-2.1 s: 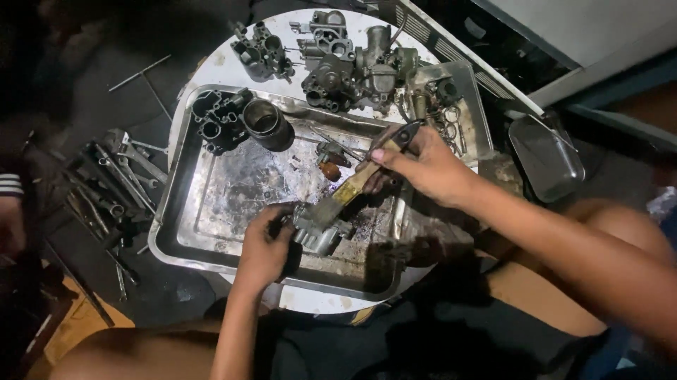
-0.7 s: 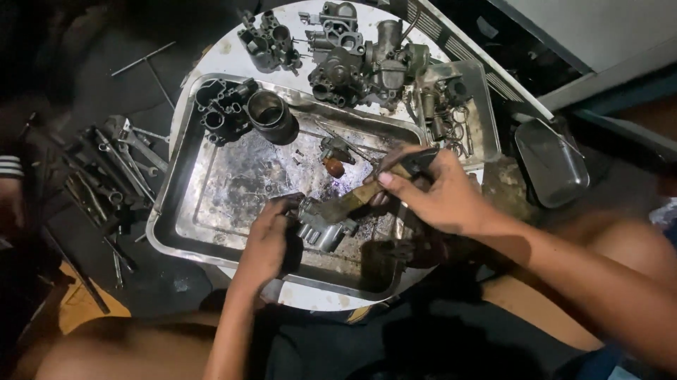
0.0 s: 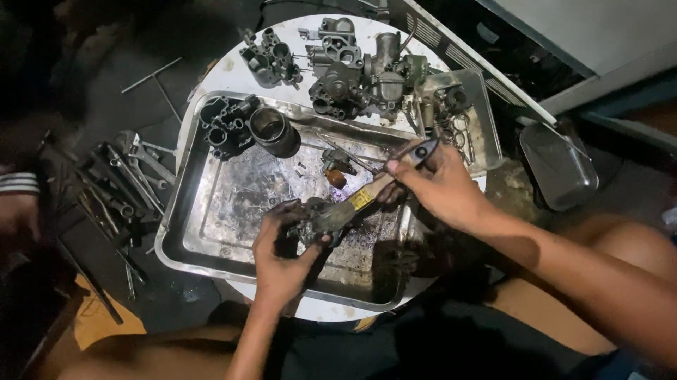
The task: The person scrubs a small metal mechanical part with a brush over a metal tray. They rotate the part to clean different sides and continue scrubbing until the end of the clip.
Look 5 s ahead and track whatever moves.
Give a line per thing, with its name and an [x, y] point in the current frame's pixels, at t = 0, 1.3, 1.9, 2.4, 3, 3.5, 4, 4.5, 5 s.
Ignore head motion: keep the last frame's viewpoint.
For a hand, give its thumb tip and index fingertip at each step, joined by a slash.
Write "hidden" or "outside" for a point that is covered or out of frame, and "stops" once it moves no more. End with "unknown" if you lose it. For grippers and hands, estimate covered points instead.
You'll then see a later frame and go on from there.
wooden paintbrush with black handle tip: [378, 187] [366, 164] [334, 215] [344, 167] [372, 156] [360, 174] [358, 170] [372, 145] [364, 145]
gray metal carburetor body: [312, 226] [307, 194] [313, 179] [310, 184] [301, 185] [300, 183] [301, 183] [291, 183] [298, 185]
left hand: [327, 237]/[305, 216] [315, 227]/[283, 179] [313, 204]/[283, 177] [315, 202]/[295, 182] [319, 200]/[279, 179] [319, 202]/[275, 175] [318, 200]/[271, 171] [313, 195]/[269, 177] [318, 200]/[278, 177]
right hand: [393, 167]/[394, 160] [356, 180]/[358, 167] [340, 229]/[335, 227] [355, 190]/[347, 179] [382, 152]/[388, 149] [373, 182]/[366, 176] [368, 172]/[372, 175] [382, 137]/[389, 142] [373, 129]/[384, 137]

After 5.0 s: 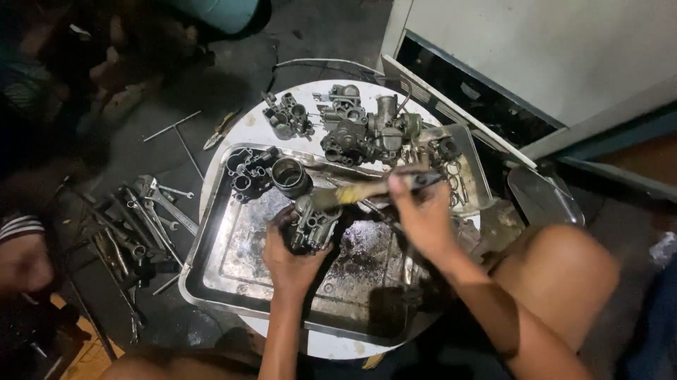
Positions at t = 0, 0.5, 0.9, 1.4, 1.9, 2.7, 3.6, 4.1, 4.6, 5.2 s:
wooden paintbrush with black handle tip: [373, 189] [370, 181] [374, 182] [393, 187] [383, 206] [381, 216] [373, 214] [367, 219] [381, 212] [364, 215]
gray metal carburetor body: [312, 224] [318, 222] [320, 222] [317, 223] [319, 226] [331, 228] [327, 247] stops
left hand: [330, 237]/[296, 217] [328, 240]/[294, 216] [329, 246]/[298, 216] [327, 243]/[294, 215] [331, 245]/[299, 218] [338, 246]/[311, 226] [337, 276]/[313, 237] [332, 285]/[306, 242] [328, 271]/[316, 225] [333, 273]/[316, 227]
right hand: [381, 176]/[390, 182] [379, 173]/[381, 178] [382, 172]/[384, 180] [402, 184]/[404, 188] [389, 203]/[396, 215] [386, 221]/[383, 220] [378, 207]/[382, 209] [377, 204]/[377, 205] [387, 210]/[384, 206] [382, 212]/[386, 206]

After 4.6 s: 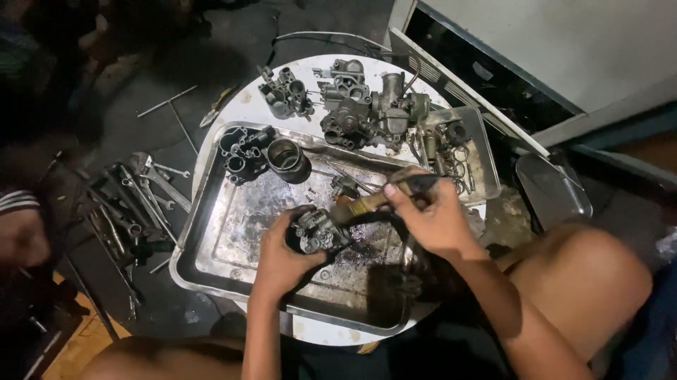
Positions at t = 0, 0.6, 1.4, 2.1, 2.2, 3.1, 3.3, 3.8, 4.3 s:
wooden paintbrush with black handle tip: [382, 198] [364, 201] [378, 197] [370, 238] [360, 248] [386, 237] [377, 234] [386, 220] [422, 201]
gray metal carburetor body: [318, 231] [320, 233] [318, 229] [331, 224] [331, 223] [325, 217] [319, 213] [315, 214] [318, 219]
left hand: [324, 258]/[313, 209] [329, 261]/[312, 211] [326, 256]/[306, 203] [340, 244]/[317, 202] [340, 244]/[318, 202] [334, 236]/[307, 202] [338, 233]/[306, 206] [336, 230]/[303, 207] [342, 232]/[303, 197]
right hand: [389, 197]/[386, 192] [383, 199]/[388, 192] [392, 185]/[396, 187] [375, 249]/[383, 248] [365, 264]/[362, 259] [391, 256]/[397, 256] [387, 248]/[384, 246] [399, 238]/[395, 228] [436, 206]/[444, 199]

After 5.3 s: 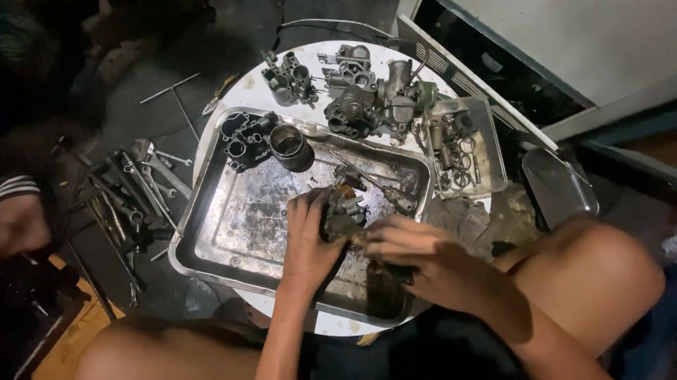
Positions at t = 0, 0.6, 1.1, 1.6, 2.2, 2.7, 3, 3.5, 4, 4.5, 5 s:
wooden paintbrush with black handle tip: [373, 248] [368, 246] [372, 245] [384, 235] [388, 236] [385, 246] [386, 232] [382, 237] [399, 208] [387, 196] [375, 208]
gray metal carburetor body: [342, 216] [343, 220] [350, 221] [352, 224] [354, 225] [357, 226] [354, 222] [348, 216] [344, 217] [345, 216] [338, 228]
left hand: [347, 237]/[327, 197] [347, 237]/[335, 197] [347, 245]/[342, 202] [348, 245]/[347, 206] [344, 243]/[347, 206] [346, 241]/[348, 205] [347, 246]/[346, 202] [354, 243]/[330, 196] [359, 243]/[338, 196] [353, 244]/[331, 201] [350, 256]/[332, 214]
right hand: [396, 270]/[365, 255] [373, 264]/[357, 252] [381, 268]/[373, 245] [385, 257]/[382, 241] [393, 254]/[384, 242] [388, 269]/[372, 248] [399, 249]/[391, 236] [395, 256]/[379, 247] [403, 219]/[399, 212] [392, 201]/[390, 196] [376, 213]/[372, 207]

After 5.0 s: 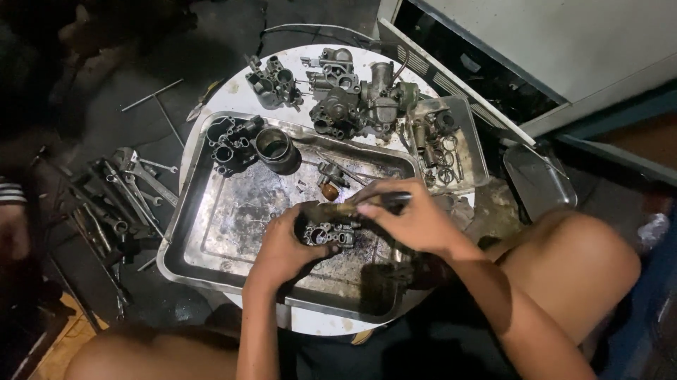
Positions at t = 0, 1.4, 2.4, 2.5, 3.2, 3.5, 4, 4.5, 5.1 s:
wooden paintbrush with black handle tip: [361, 207] [409, 200] [366, 201] [389, 163] [376, 210] [389, 194] [369, 205] [377, 181] [362, 214]
gray metal carburetor body: [326, 229] [314, 207] [316, 207] [318, 206] [302, 201] [302, 199] [308, 203] [311, 204] [306, 199]
left hand: [338, 256]/[319, 215] [292, 214]/[302, 216] [291, 211]/[307, 212] [292, 208]/[309, 209] [278, 200]/[295, 200] [276, 207]/[291, 209] [282, 205]/[300, 208] [284, 219]/[297, 220] [277, 211]/[295, 210]
right hand: [362, 212]/[358, 206] [418, 199]/[419, 193] [371, 191]/[375, 187] [393, 160]/[398, 158] [379, 210]/[377, 205] [400, 192]/[403, 180] [374, 198]/[375, 194] [380, 172]/[386, 163] [370, 216]/[368, 210]

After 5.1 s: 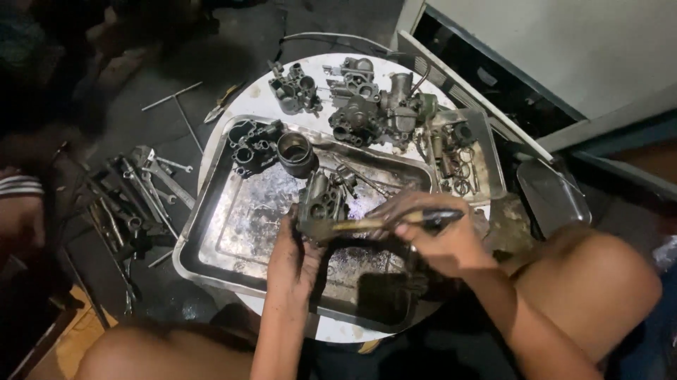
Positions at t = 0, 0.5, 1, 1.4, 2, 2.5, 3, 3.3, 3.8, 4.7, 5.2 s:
wooden paintbrush with black handle tip: [381, 222] [388, 219] [417, 172] [414, 188] [425, 173] [391, 194] [436, 186] [447, 172] [423, 166] [445, 152] [420, 142]
gray metal carburetor body: [320, 205] [317, 203] [310, 207] [315, 207] [333, 214] [344, 216] [345, 226] [360, 240] [353, 241] stops
small round metal valve piece: [346, 176] [346, 176] [346, 176] [346, 176] [346, 176] [346, 176] [346, 176] [346, 176] [346, 176] [346, 185] [318, 170]
left hand: [292, 215]/[309, 215] [292, 216]/[307, 218] [305, 231]/[294, 227] [316, 233]/[303, 224] [340, 246]/[322, 233] [350, 241]/[337, 227] [328, 253]/[329, 234] [331, 268]/[337, 243] [344, 272]/[335, 245] [327, 183]/[330, 180] [302, 188]/[316, 184]
right hand: [389, 224]/[386, 218] [398, 231]/[393, 224] [444, 166]/[439, 161] [439, 176]/[435, 171] [451, 165]/[444, 166] [393, 188]/[394, 184] [437, 182]/[436, 178] [451, 172]/[451, 167] [434, 166]/[439, 159] [466, 143]/[464, 147] [447, 136]/[446, 136]

